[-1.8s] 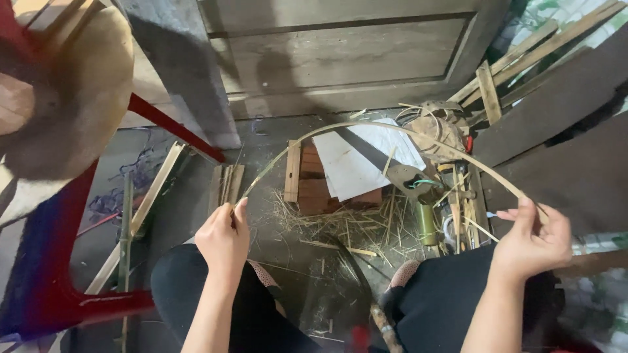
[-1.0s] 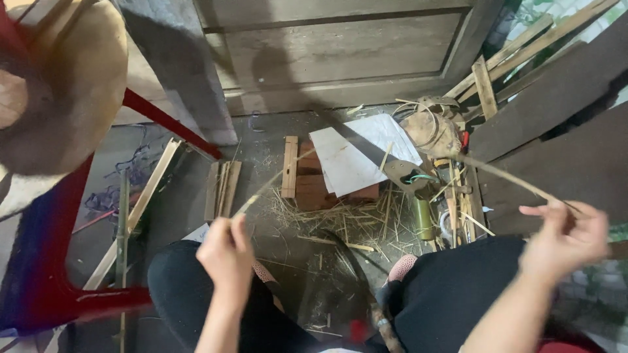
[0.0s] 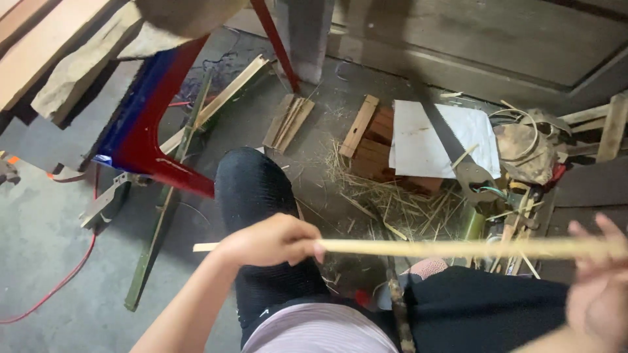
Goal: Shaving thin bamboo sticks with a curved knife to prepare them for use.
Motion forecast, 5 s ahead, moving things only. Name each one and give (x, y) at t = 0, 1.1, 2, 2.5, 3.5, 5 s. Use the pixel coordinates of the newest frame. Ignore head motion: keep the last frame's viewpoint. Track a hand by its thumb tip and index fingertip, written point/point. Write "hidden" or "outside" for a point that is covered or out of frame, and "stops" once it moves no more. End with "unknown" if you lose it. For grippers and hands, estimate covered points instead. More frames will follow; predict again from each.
thin bamboo strip: (422, 249) (359, 124) (421, 136) (408, 165) (375, 209) (396, 218)
curved knife with wooden handle: (392, 275) (396, 264) (439, 252) (362, 249) (382, 251) (411, 248)
left hand: (325, 250)/(320, 263) (307, 193)/(321, 199) (359, 193)/(372, 201) (343, 203)/(348, 212) (306, 231)/(314, 248) (329, 230)/(332, 251)
right hand: (624, 277)/(608, 231) (385, 221)/(379, 219) (457, 254)/(398, 242) (368, 256)/(353, 273) (374, 264)/(384, 268) (403, 249)/(399, 210)

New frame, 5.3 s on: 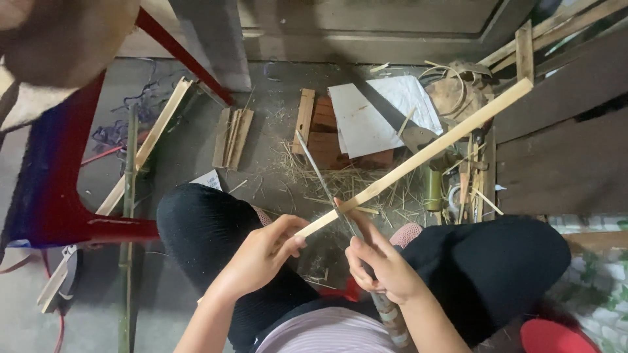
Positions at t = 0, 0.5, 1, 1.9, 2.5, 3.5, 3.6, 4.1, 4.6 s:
thin bamboo strip: (363, 196) (342, 213) (328, 224) (341, 193) (335, 210) (326, 209) (334, 206) (349, 194) (317, 223)
curved knife with wooden handle: (357, 237) (347, 242) (349, 243) (321, 255) (319, 265) (316, 254) (317, 258) (314, 267) (371, 226)
left hand: (304, 239)/(309, 232) (307, 244)/(310, 255) (311, 248)/(300, 260) (290, 232)/(298, 241) (284, 258)/(289, 258) (278, 246)/(289, 254) (278, 248)/(286, 252) (272, 249)/(287, 247) (281, 251)/(288, 263)
right hand: (352, 241)/(339, 202) (345, 245)/(335, 206) (341, 245)/(335, 208) (317, 265)/(315, 266) (314, 285)/(331, 228) (316, 279)/(327, 226) (314, 284)/(333, 223) (309, 294)/(319, 236) (362, 237)/(376, 205)

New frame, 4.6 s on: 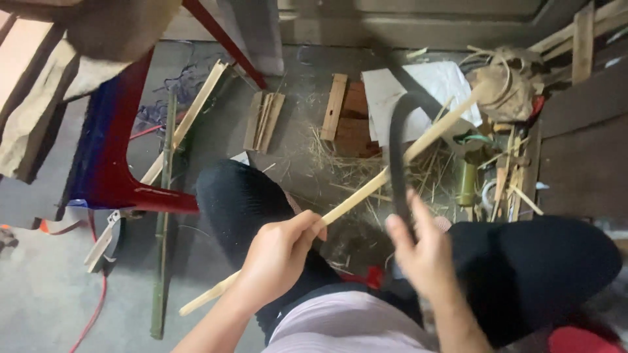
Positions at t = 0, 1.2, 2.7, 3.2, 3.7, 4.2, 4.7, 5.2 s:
thin bamboo strip: (348, 204) (366, 215) (351, 213) (350, 212) (349, 214) (385, 203) (328, 213) (296, 212)
curved knife with wooden handle: (402, 211) (421, 219) (408, 223) (407, 222) (407, 223) (415, 216) (404, 225) (369, 253)
left hand: (312, 228)/(318, 241) (324, 233)/(331, 244) unknown
right hand: (392, 222)/(409, 191) (426, 200)/(400, 209) (403, 200)/(379, 187) (402, 200)/(379, 186) (401, 201)/(379, 186) (414, 192)/(389, 181) (397, 194)/(381, 189) (354, 233)/(350, 234)

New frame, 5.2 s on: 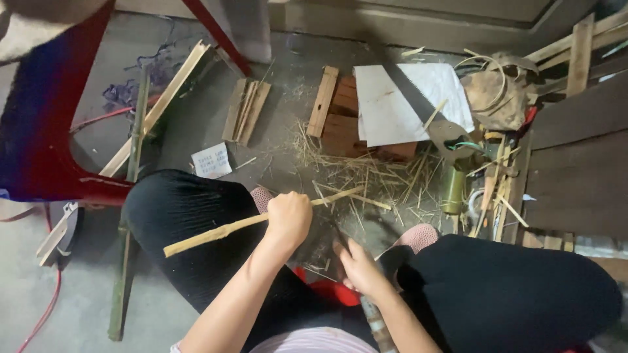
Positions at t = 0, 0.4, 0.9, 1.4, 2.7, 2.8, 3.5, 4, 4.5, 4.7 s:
thin bamboo strip: (275, 215) (323, 204) (342, 216) (372, 213) (338, 226) (336, 227) (297, 223) (288, 225) (345, 212) (314, 235)
curved knife with wooden handle: (351, 265) (363, 252) (338, 248) (345, 253) (372, 245) (372, 246) (346, 254) (339, 249) (338, 264) (396, 245)
left hand: (298, 209)/(301, 218) (316, 208)/(314, 211) (312, 228)/(323, 232) (320, 233)/(337, 236) (337, 229)/(337, 236) (336, 228)/(336, 233) (314, 212)/(316, 213) (307, 212)/(310, 216) (313, 231)/(318, 241) (315, 236)/(320, 238)
right hand: (336, 242)/(332, 242) (358, 239)/(351, 216) (330, 253)/(342, 219) (333, 263)/(360, 223) (365, 241)/(359, 221) (364, 240)/(352, 229) (331, 257)/(333, 241) (335, 248)/(326, 234) (329, 283)/(345, 251) (374, 254)/(386, 238)

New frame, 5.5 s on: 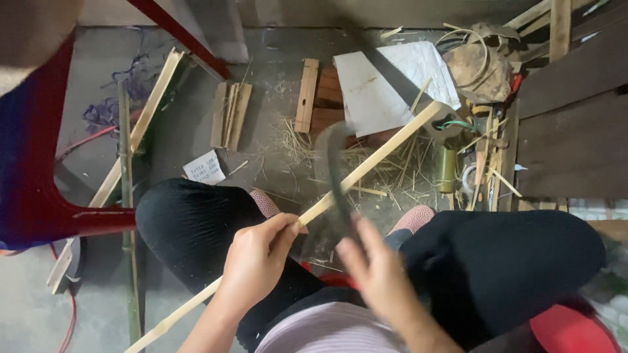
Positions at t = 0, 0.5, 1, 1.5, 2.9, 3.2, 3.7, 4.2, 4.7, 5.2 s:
thin bamboo strip: (294, 227) (306, 216) (289, 212) (300, 221) (285, 222) (271, 237) (234, 251) (237, 231) (258, 222) (276, 201)
curved knife with wooden handle: (353, 235) (332, 242) (329, 239) (395, 220) (318, 258) (315, 265) (386, 226) (379, 248) (389, 235) (400, 237)
left hand: (295, 227)/(301, 232) (304, 221)/(306, 230) (289, 215)/(295, 220) (297, 228)/(304, 228) (275, 233)/(286, 231) (273, 242)/(282, 237) (257, 228)/(260, 230) (256, 212)/(257, 206) (267, 214)/(283, 196) (279, 208)/(283, 202)
right hand: (345, 245)/(354, 216) (335, 243)/(338, 215) (333, 236)/(334, 216) (400, 202)/(374, 178) (314, 277)/(320, 249) (311, 282)/(321, 254) (378, 212)/(367, 204) (362, 227)/(363, 230) (374, 217)/(375, 234) (400, 206)/(377, 226)

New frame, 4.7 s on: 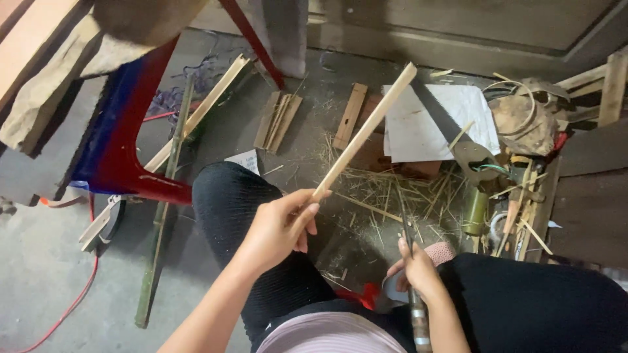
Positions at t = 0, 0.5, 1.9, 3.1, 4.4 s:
thin bamboo strip: (304, 214) (324, 199) (371, 234) (371, 210) (298, 243)
curved knife with wooden handle: (412, 260) (424, 263) (385, 261) (349, 260) (429, 258)
left hand: (314, 208)/(330, 196) (326, 205)/(329, 201) (356, 245)/(359, 248) (325, 237)/(347, 235) (279, 255)/(290, 264)
right hand: (400, 239)/(398, 257) (429, 232)/(402, 249) (386, 264)/(375, 231) (346, 277)/(354, 250) (424, 243)/(410, 251)

